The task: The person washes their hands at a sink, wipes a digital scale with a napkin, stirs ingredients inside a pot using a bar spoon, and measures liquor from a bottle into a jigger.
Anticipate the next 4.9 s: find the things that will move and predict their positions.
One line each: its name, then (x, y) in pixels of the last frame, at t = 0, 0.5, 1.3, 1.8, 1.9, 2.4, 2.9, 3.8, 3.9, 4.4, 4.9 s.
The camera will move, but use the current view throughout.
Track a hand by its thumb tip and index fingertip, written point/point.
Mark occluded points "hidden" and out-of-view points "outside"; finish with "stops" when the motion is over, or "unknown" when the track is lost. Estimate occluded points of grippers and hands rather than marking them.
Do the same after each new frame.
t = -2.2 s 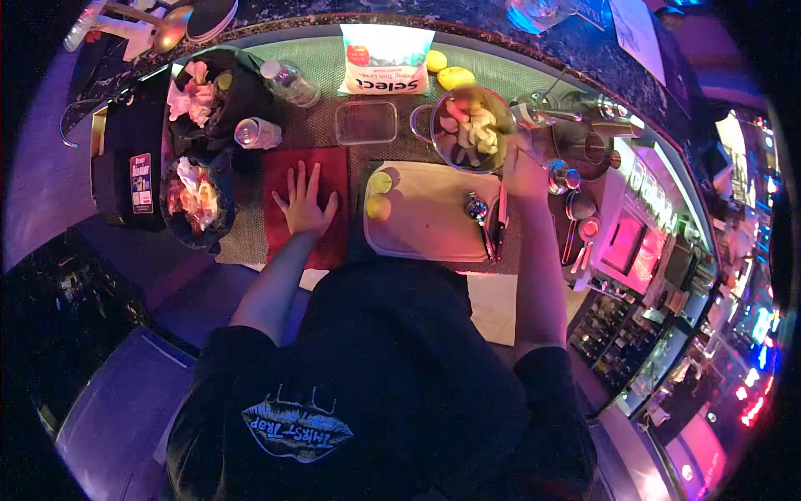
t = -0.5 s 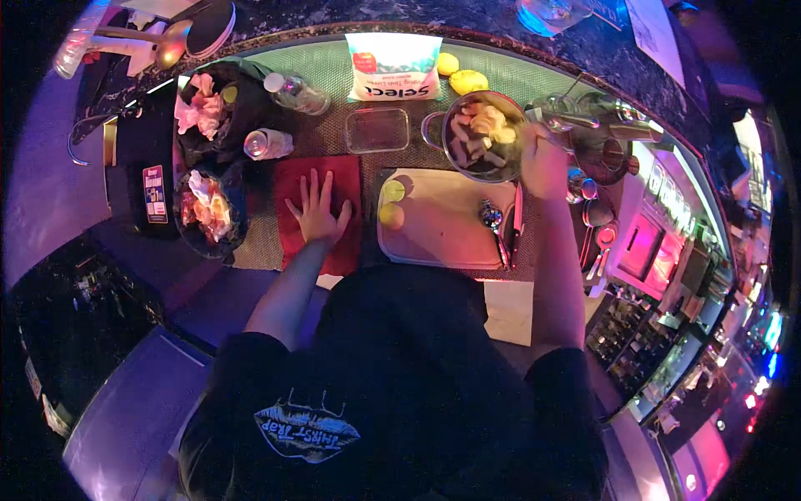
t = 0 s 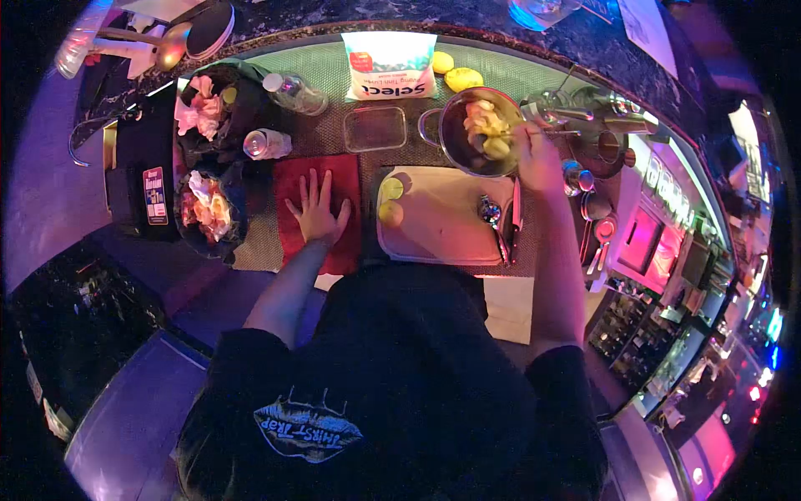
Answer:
long twisted metal bar spoon: (536, 133) (530, 198) (475, 301) (517, 313) (534, 310) (488, 247) (474, 235) (467, 229) stops
right hand: (514, 139)/(508, 138) (511, 187)/(506, 178) (520, 336)/(513, 329) (540, 351)/(542, 342) (565, 359)/(573, 350) (499, 256)/(496, 252) (483, 244)/(473, 242) (454, 285)/(448, 278) (454, 290)/(449, 282) (461, 307)/(454, 287) (460, 312)/(453, 301)

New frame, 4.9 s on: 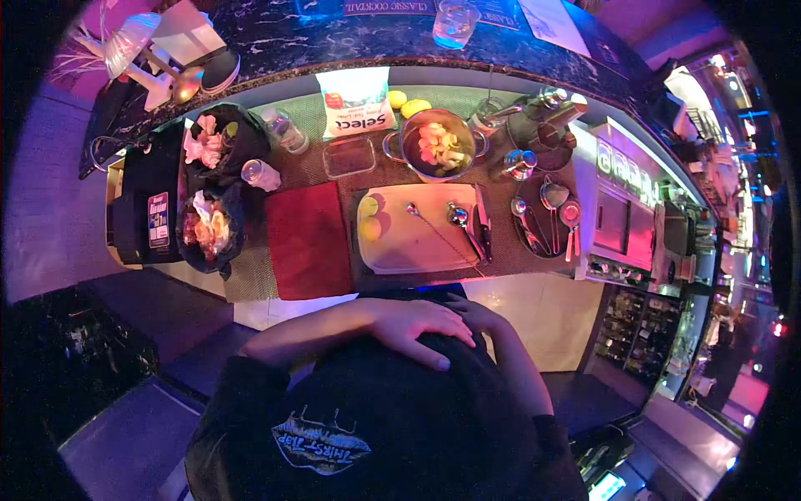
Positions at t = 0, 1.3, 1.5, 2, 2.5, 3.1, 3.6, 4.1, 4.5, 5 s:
left hand: (438, 369)/(472, 344) (514, 377)/(535, 358) (548, 375)/(562, 358) (600, 362)/(607, 342) (608, 353)/(607, 330) (594, 360)/(589, 336) (597, 363)/(592, 342) (611, 365)/(613, 352) (604, 374)/(596, 373) (630, 326)/(620, 326)
right hand: (449, 315)/(442, 308) (481, 325)/(472, 311) (487, 334)/(480, 316) (539, 322)/(531, 317) (588, 174)/(585, 162) (557, 145)/(560, 127) (597, 176)/(602, 167) (553, 326)/(540, 322) (551, 348)/(537, 344) (565, 371)/(554, 363)

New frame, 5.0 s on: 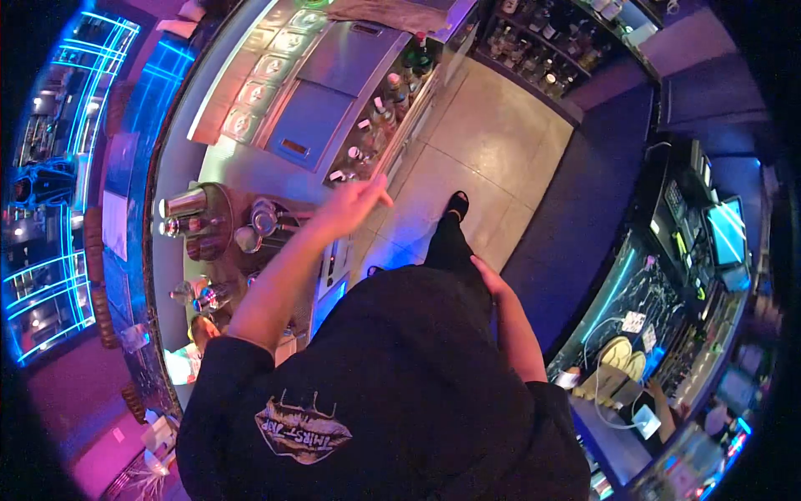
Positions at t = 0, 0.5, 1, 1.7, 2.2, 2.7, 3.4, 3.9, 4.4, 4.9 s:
clear liquor bottle with black label: (343, 179) (348, 175) (340, 156) (325, 35) (392, 113) (384, 311) (323, 458) (262, 361) (223, 228) (216, 229)
black bottle cap: hidden (340, 178) (315, 164) hidden hidden hidden (301, 467) (259, 382) hidden hidden
steel jigger: (198, 228) (198, 228) (198, 228) (198, 228) (198, 228) (198, 228) (198, 228) (198, 228) (188, 231) (151, 294)
left hand: (383, 194)/(381, 210) (348, 181)/(338, 177) (325, 168)/(325, 158) outside (257, 15)/(288, 7) (327, 390)/(285, 375) (299, 472)/(292, 463) (232, 400)/(226, 371) (202, 230)/(180, 226) (148, 317)/(135, 313)
right hand: (473, 257)/(462, 257) (518, 226)/(508, 234) (504, 202)/(498, 209) (428, 58)/(354, 96) (422, 169)/(399, 111) (407, 285)/(394, 244) (349, 476)/(314, 459) (295, 399)/(268, 381) (245, 285)/(218, 255) (242, 275)/(211, 251)

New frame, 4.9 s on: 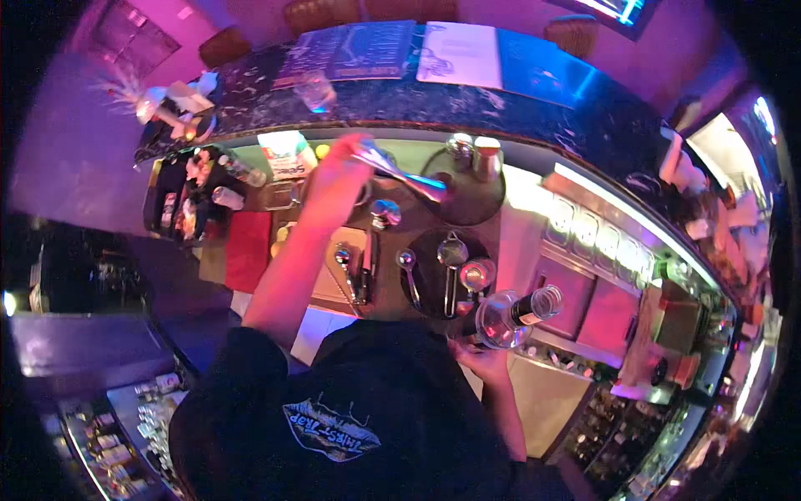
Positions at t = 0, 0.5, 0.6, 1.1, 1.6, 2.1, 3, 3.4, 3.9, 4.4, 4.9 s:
clear liquor bottle with black label: (501, 319) (422, 276) (400, 269) (335, 291) (294, 286) (297, 267) (191, 174) (165, 174) (226, 197) (246, 228) (255, 242)
black bottle cap: hidden hidden hidden hidden hidden hidden (202, 177) (188, 167) (238, 189) (255, 215) (261, 229)
steel jigger: (403, 172) (236, 198) (242, 210) (263, 258) (242, 239) (239, 227) (230, 225) (234, 228) (237, 230) (249, 236) (277, 227)
left hand: (373, 177)/(374, 147) (249, 217)/(215, 177) (251, 233)/(221, 190) (265, 279)/(258, 241) (242, 256)/(240, 226) (240, 242)/(241, 216) (231, 237)/(233, 214) (235, 243)/(237, 221) (235, 243)/(237, 221) (250, 247)/(249, 226) (277, 239)/(277, 220)
right hand: (454, 347)/(476, 304) (397, 316)/(409, 286) (382, 306)/(401, 274) (322, 326)/(342, 298) (289, 319)/(302, 291) (286, 305)/(302, 275) (190, 234)/(217, 162) (183, 252)/(186, 152) (217, 256)/(262, 177) (230, 276)/(280, 210) (232, 283)/(288, 225)

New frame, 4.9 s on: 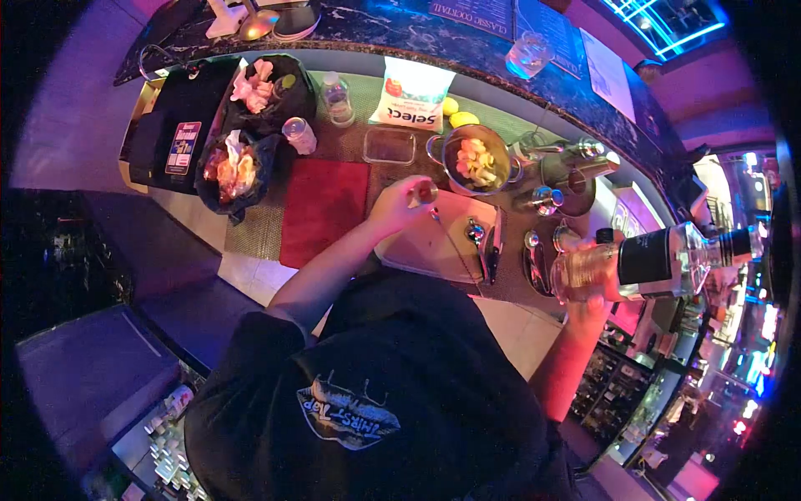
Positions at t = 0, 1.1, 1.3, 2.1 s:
clear liquor bottle with black label: (646, 262) (627, 269) (630, 278) (604, 308)
black bottle cap: (605, 235) (595, 239) (596, 242) (570, 281)
clear rectangular container: (389, 145) (389, 145) (389, 145) (355, 174)
left hand: (428, 210)/(429, 184) (373, 159)/(375, 125) (374, 164)/(378, 108) (342, 206)/(331, 159)
right hand: (593, 303)/(608, 232) (583, 261)/(581, 255) (601, 271)/(600, 278) (574, 304)/(554, 289)

